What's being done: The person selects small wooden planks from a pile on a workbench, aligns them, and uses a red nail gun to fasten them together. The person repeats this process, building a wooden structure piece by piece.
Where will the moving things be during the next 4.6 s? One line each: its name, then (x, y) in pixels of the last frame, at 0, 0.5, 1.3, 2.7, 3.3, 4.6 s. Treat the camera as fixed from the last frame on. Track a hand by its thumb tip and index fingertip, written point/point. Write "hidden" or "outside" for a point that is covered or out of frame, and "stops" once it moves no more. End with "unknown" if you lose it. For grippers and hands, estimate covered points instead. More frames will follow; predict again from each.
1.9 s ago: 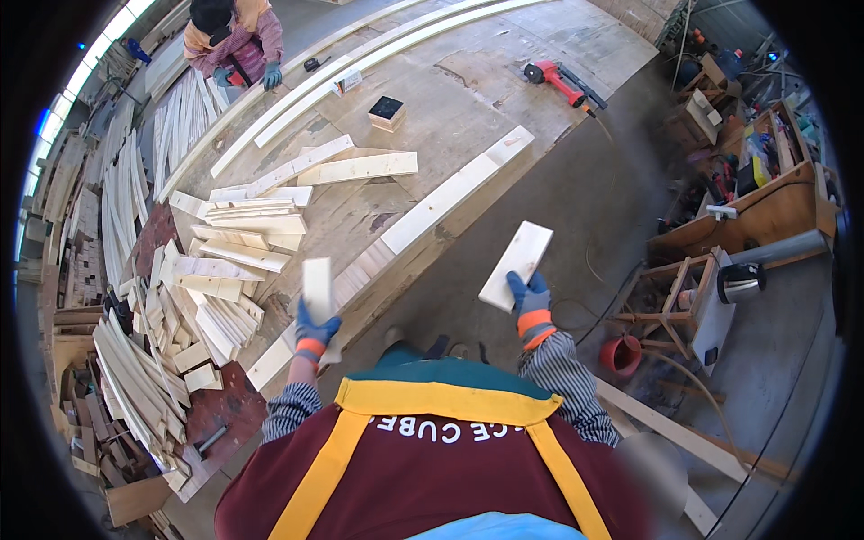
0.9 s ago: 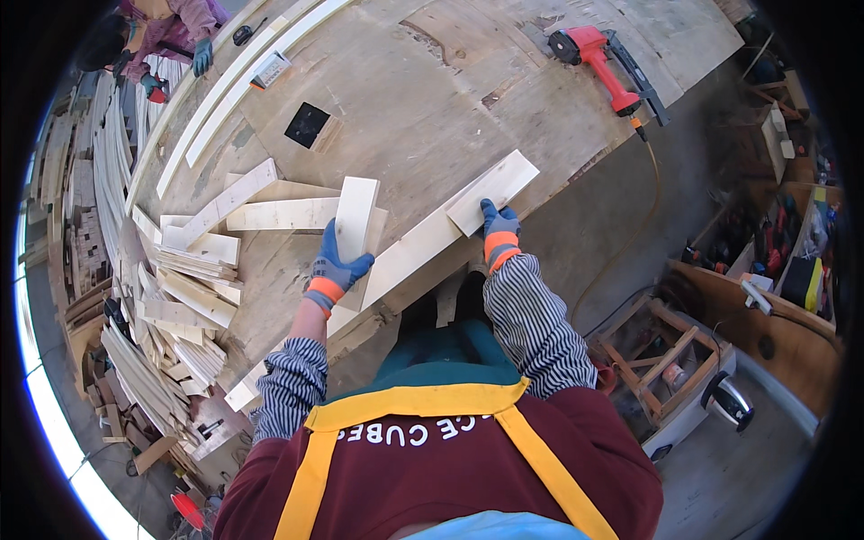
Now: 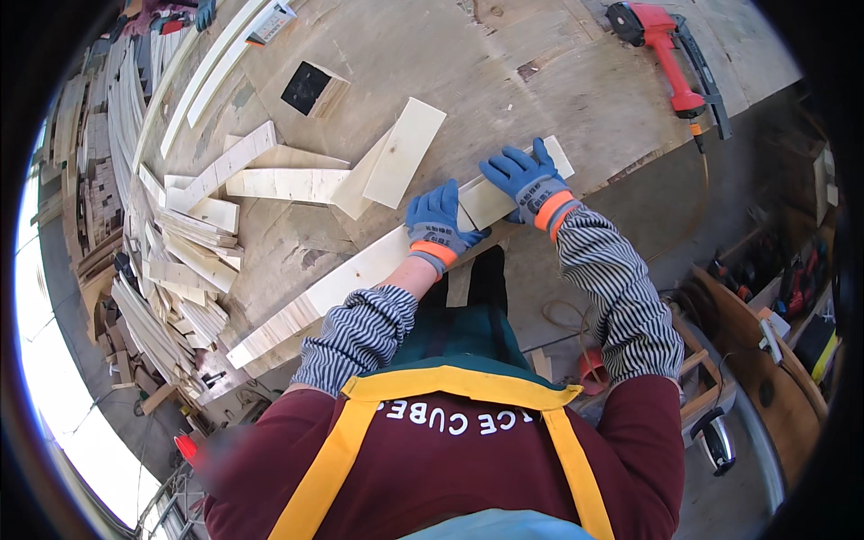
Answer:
short pale wooden plank: (514, 182) (512, 181) (515, 181) (536, 167) (523, 163) hidden
left hand: (485, 233)/(452, 182) (482, 231)/(451, 184) (480, 222)/(455, 188) (393, 257)/(356, 229) (237, 335)/(225, 343) (218, 315)/(227, 306)
right hand: (512, 214)/(485, 166) (508, 207)/(482, 169) (507, 209)/(483, 168) (538, 201)/(514, 145) (516, 204)/(506, 129) (265, 296)/(238, 258)

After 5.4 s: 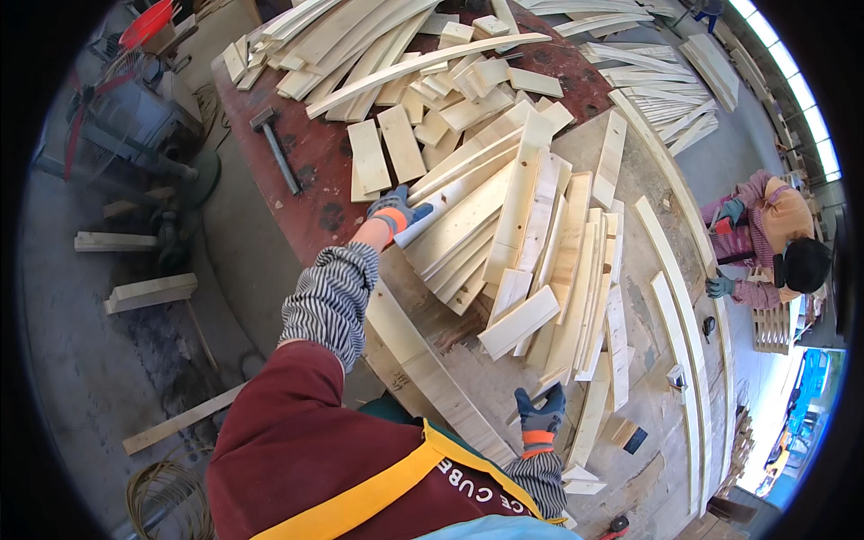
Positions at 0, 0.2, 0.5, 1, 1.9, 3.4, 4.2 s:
small stack of short planks: (545, 390) (537, 386) (538, 366) (537, 366) (525, 415) outside (584, 530)
bunch of long curved slats: (466, 175) (475, 181) (491, 187) (480, 200) (483, 190) hidden hidden
left hand: (426, 209)/(404, 188) (444, 238)/(425, 212) (466, 275)/(457, 241) (467, 213)/(443, 200) (464, 180)/(458, 181) outside/(564, 529) (526, 515)/(535, 506)
right hand: (515, 391)/(549, 379) (509, 392)/(544, 379) (508, 376)/(542, 360) (506, 380)/(539, 362) (498, 421)/(527, 411) outside (581, 519)/(593, 526)

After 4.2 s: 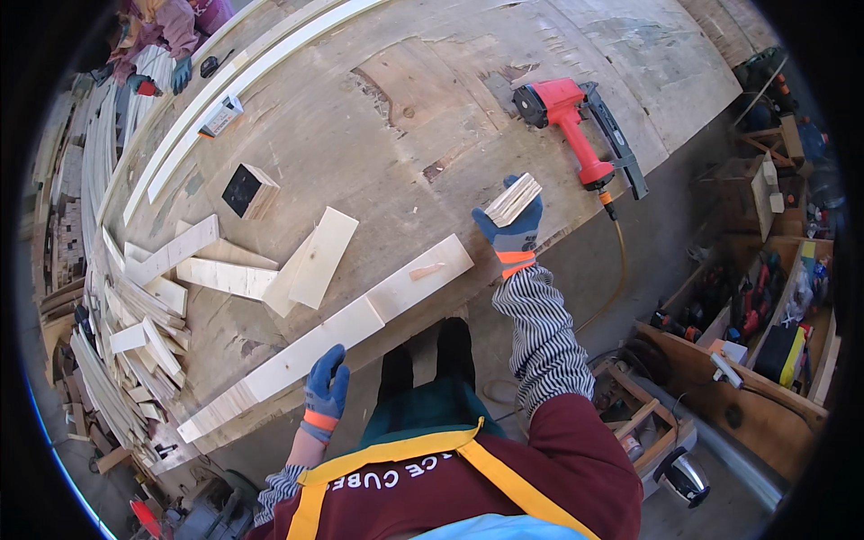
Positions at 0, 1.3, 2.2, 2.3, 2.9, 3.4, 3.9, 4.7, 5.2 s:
small stack of short planks: (513, 201) (440, 276) (423, 281) (422, 280) (426, 273) stops
left hand: (342, 370)/(337, 351) (399, 328)/(370, 288) (389, 328)/(366, 289) (388, 328)/(365, 289) (394, 323)/(366, 285) (396, 320)/(369, 284) (393, 328)/(368, 288) unknown
right hand: (471, 215)/(512, 179) (435, 301)/(404, 262) (414, 298)/(398, 276) (410, 294)/(398, 277) (417, 301)/(397, 274) (415, 305)/(393, 267) (476, 293)/(488, 268) (473, 281)/(482, 258) (478, 273)/(488, 252)

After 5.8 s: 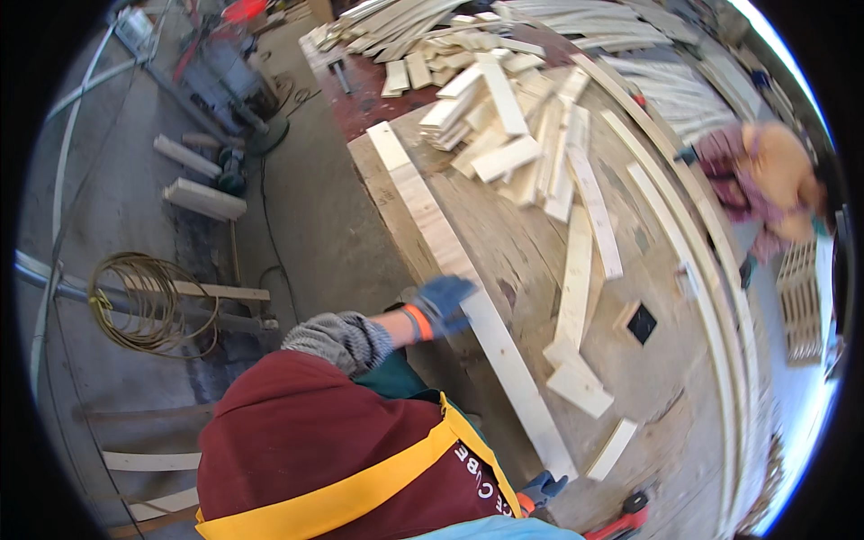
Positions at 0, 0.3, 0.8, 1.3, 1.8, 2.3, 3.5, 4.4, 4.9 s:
medium curved wooden plank: (572, 88) (572, 88) (572, 88) (572, 88) (572, 88) (568, 81) (461, 129) (458, 129) (444, 129)
left hand: (460, 318)/(464, 284) (372, 155)/(362, 147) (385, 152)/(387, 152) (381, 157)/(382, 155) (389, 172)/(389, 154) (402, 188)/(404, 174) stops
right hand: (546, 472)/(564, 473) (515, 401)/(544, 399) (476, 325)/(509, 316) (457, 314)/(497, 313) (452, 133)/(482, 118) (524, 91)/(548, 87) (439, 97)/(429, 76) (438, 106)/(434, 82) (429, 106)/(419, 81)

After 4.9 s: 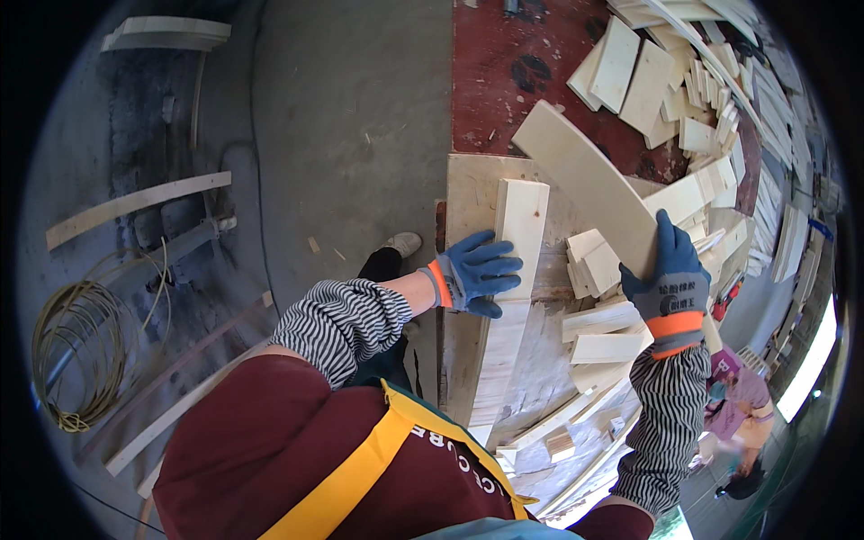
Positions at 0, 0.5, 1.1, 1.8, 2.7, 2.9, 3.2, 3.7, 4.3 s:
medium curved wooden plank: (594, 185) (599, 191) (589, 214) hidden hidden hidden hidden hidden hidden
red nail gun: (474, 499) (474, 499) (474, 499) (474, 499) (474, 499) (474, 499) (474, 499) (470, 493) (437, 507)
left hand: (499, 310)/(515, 281) (501, 312)/(517, 281) (498, 310)/(517, 282) (487, 288)/(511, 263) (447, 453)/(476, 450) (446, 452)/(471, 450) (446, 454)/(470, 454) stops
right hand: (628, 268)/(660, 211) (631, 274)/(659, 214) (622, 293)/(657, 238) (574, 397)/(608, 395) (452, 469)/(453, 467) (452, 469)/(452, 465) (449, 468)/(448, 462) (463, 487)/(471, 497) (417, 502)/(430, 501)

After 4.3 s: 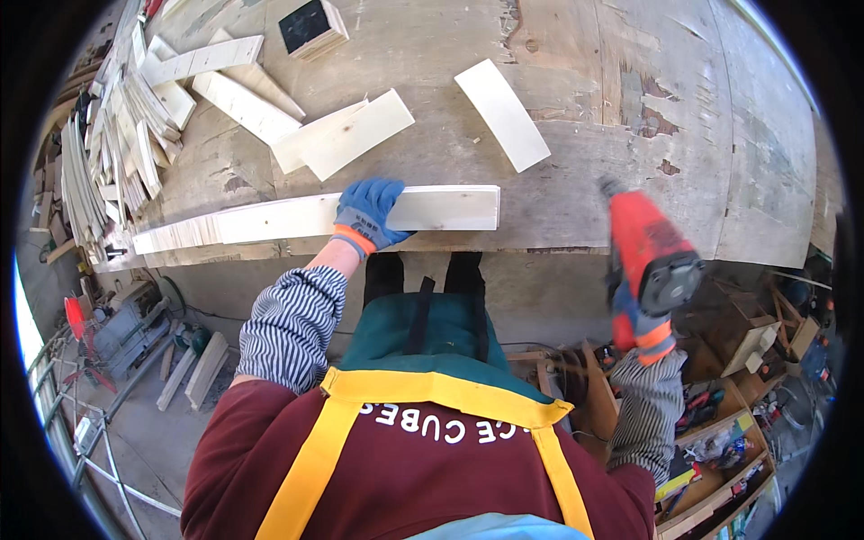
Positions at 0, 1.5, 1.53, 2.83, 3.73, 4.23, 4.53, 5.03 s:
red nail gun: (647, 263) (539, 295) (539, 291) (531, 289) (530, 285) (531, 288) (536, 287) (535, 276)
right hand: (622, 295)/(635, 267) (506, 321)/(511, 302) (505, 321)/(511, 301) (501, 333)/(502, 310) (499, 326)/(506, 299) (501, 329)/(505, 304) (509, 325)/(512, 302) (502, 317)/(501, 315)

